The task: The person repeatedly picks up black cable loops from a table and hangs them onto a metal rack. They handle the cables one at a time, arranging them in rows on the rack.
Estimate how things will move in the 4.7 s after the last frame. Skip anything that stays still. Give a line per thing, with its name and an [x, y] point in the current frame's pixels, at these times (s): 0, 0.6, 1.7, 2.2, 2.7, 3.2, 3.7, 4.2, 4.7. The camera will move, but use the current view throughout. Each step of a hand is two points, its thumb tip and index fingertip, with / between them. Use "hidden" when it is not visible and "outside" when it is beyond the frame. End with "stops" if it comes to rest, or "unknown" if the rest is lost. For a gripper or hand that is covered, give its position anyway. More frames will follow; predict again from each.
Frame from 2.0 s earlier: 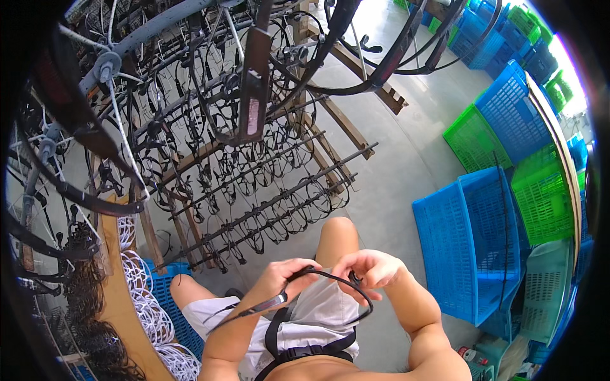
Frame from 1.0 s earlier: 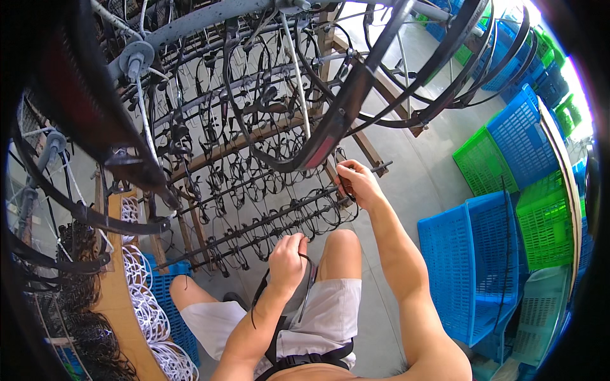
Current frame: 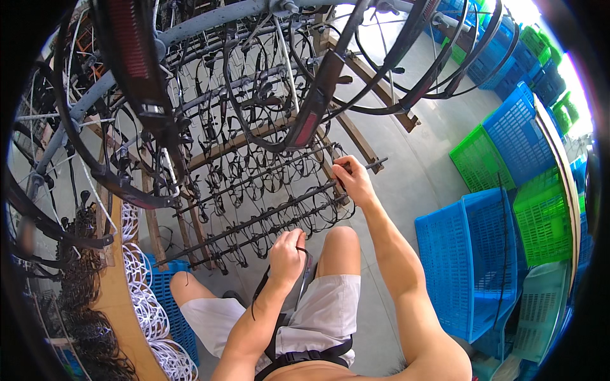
black neckband cable loop: [341, 174] [344, 187] [347, 186] [347, 184] [344, 183] [341, 181] stops
black neckband cable loop: [285, 279] [282, 280] [283, 276] [284, 277] [284, 292] [340, 227] [317, 195] [320, 192] [325, 202]
left hand: [304, 234]/[300, 232] [302, 232]/[299, 232] [300, 227]/[297, 227] [303, 230]/[299, 229] [326, 277]/[307, 247] [295, 265]/[284, 253] [306, 239]/[296, 226] [305, 234]/[303, 232] [301, 225]/[297, 224]
right hand: [334, 166]/[334, 164] [344, 178]/[343, 182] [346, 177]/[347, 180] [345, 174]/[345, 177] [327, 261]/[310, 280] [392, 225]/[383, 230] [312, 177]/[309, 180] [315, 177]/[314, 176] [322, 190]/[323, 193]

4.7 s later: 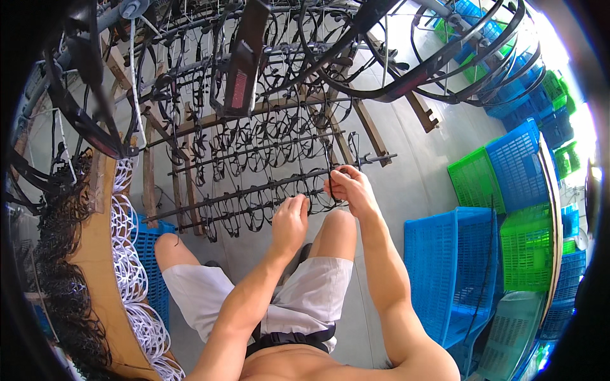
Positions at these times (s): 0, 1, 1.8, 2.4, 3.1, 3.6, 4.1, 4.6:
bunch of black cable loops: hidden [70, 304] [77, 292] [80, 290] [85, 287] [107, 292] [129, 310] [170, 308]
black neckband cable loop: hidden hidden [99, 324] [102, 287] hidden hidden hidden hidden
left hand: [308, 201]/[304, 200] [112, 298]/[104, 295] [82, 301]/[81, 294] [103, 303]/[93, 296] [120, 295]/[106, 292] [182, 316]/[134, 282] [191, 313]/[169, 300] [209, 292]/[203, 288]
right hand: [335, 171]/[334, 174] [223, 262]/[213, 252] [94, 312]/[100, 310] [107, 274]/[114, 280] [101, 266]/[102, 272] [130, 251]/[121, 265] [187, 284]/[213, 311] [220, 294]/[216, 275]

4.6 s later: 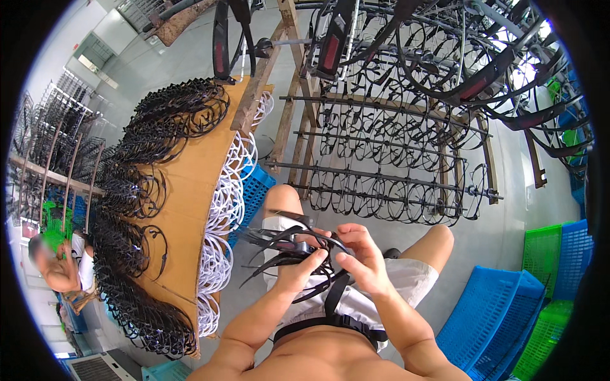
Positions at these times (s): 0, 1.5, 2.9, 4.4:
bunch of black cable loops: [291, 253] [332, 216] [331, 211] [308, 234]
left hand: [323, 252]/[319, 246] [367, 214]/[362, 209] [363, 197]/[355, 193] [342, 241]/[343, 238]
right hand: [337, 258]/[341, 239] [427, 177]/[422, 169] [432, 183]/[428, 183] [457, 221]/[442, 220]

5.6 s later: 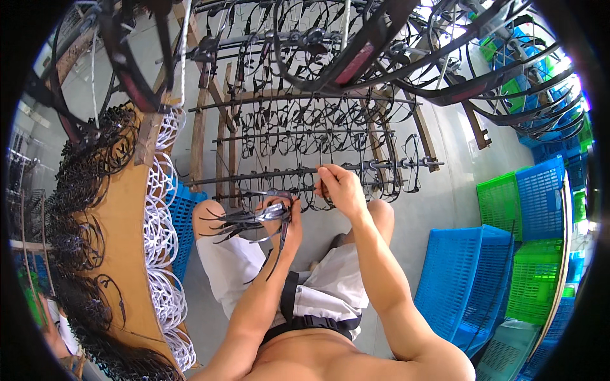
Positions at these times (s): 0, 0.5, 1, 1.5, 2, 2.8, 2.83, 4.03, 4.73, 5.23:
bunch of black cable loops: [255, 219] [255, 221] [261, 256] [229, 257] [231, 233] [232, 228] [233, 228] [234, 250] [222, 263] [203, 260]
black neckband cable loop: hidden hidden hidden [317, 240] [285, 188] [292, 186] [292, 186] [289, 196] stops
left hand: [299, 203]/[296, 204] [300, 203]/[295, 203] [262, 236]/[279, 218] [267, 251]/[271, 257] [267, 218]/[257, 207] [267, 212]/[264, 213] [267, 212]/[263, 213] [231, 226]/[246, 228] [208, 246]/[212, 243] [256, 269]/[242, 250]
right hand: [322, 170]/[317, 170] [328, 167]/[323, 169] [290, 259]/[287, 240] [345, 205]/[329, 220] [274, 162]/[273, 167] [283, 158]/[285, 159] [284, 160]/[285, 162] [271, 233]/[271, 207] [259, 272]/[254, 245] [292, 286]/[286, 284]

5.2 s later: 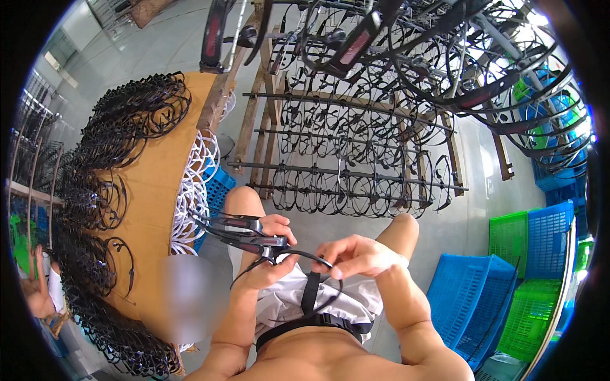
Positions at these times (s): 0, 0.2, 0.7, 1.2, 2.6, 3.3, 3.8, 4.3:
bunch of black cable loops: [243, 238] [250, 238] [228, 236] [235, 209] [233, 205] [233, 212] [233, 221] [220, 232]
black neckband cable loop: [303, 284] [315, 277] [296, 166] [299, 173] [302, 181] [305, 181] [294, 187] [294, 187]
left hand: [295, 256]/[287, 234] [276, 244]/[260, 223] [269, 220]/[253, 202] [269, 204]/[265, 199] [272, 192]/[269, 193] [273, 197]/[268, 196] [218, 210]/[236, 203] [252, 219]/[231, 195]
right hand: [333, 274]/[326, 272] [367, 262]/[354, 267] [296, 147]/[296, 143] [291, 158]/[295, 151] [297, 168]/[295, 171] [301, 164]/[302, 165] [258, 241]/[256, 212] [299, 252]/[276, 237]

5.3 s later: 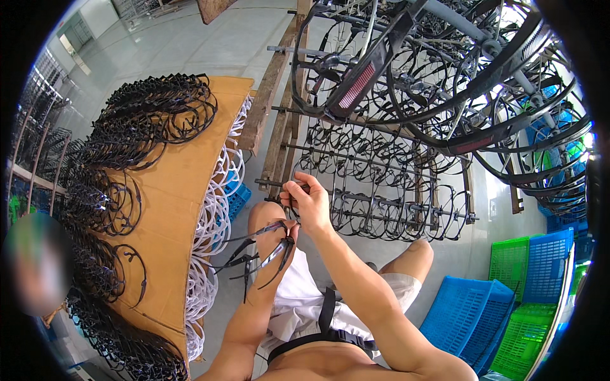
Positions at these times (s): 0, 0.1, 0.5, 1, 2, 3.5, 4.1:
bunch of black cable loops: [259, 251] [257, 250] [253, 243] [255, 228] [253, 212] [331, 291] [363, 257]
black neckband cable loop: [294, 198] [294, 198] [298, 202] [299, 203] [296, 205] [352, 221] hidden
left hand: [297, 228]/[292, 223] [295, 227]/[290, 223] [293, 221]/[289, 212] [300, 229]/[296, 222] [301, 224]/[300, 216] [355, 287]/[374, 284] [395, 247]/[403, 223]
right hand: [291, 182]/[293, 174] [292, 182]/[294, 174] [296, 188]/[293, 184] [297, 186]/[294, 184] [297, 190]/[293, 189] [370, 271]/[361, 276] [496, 244]/[491, 241]

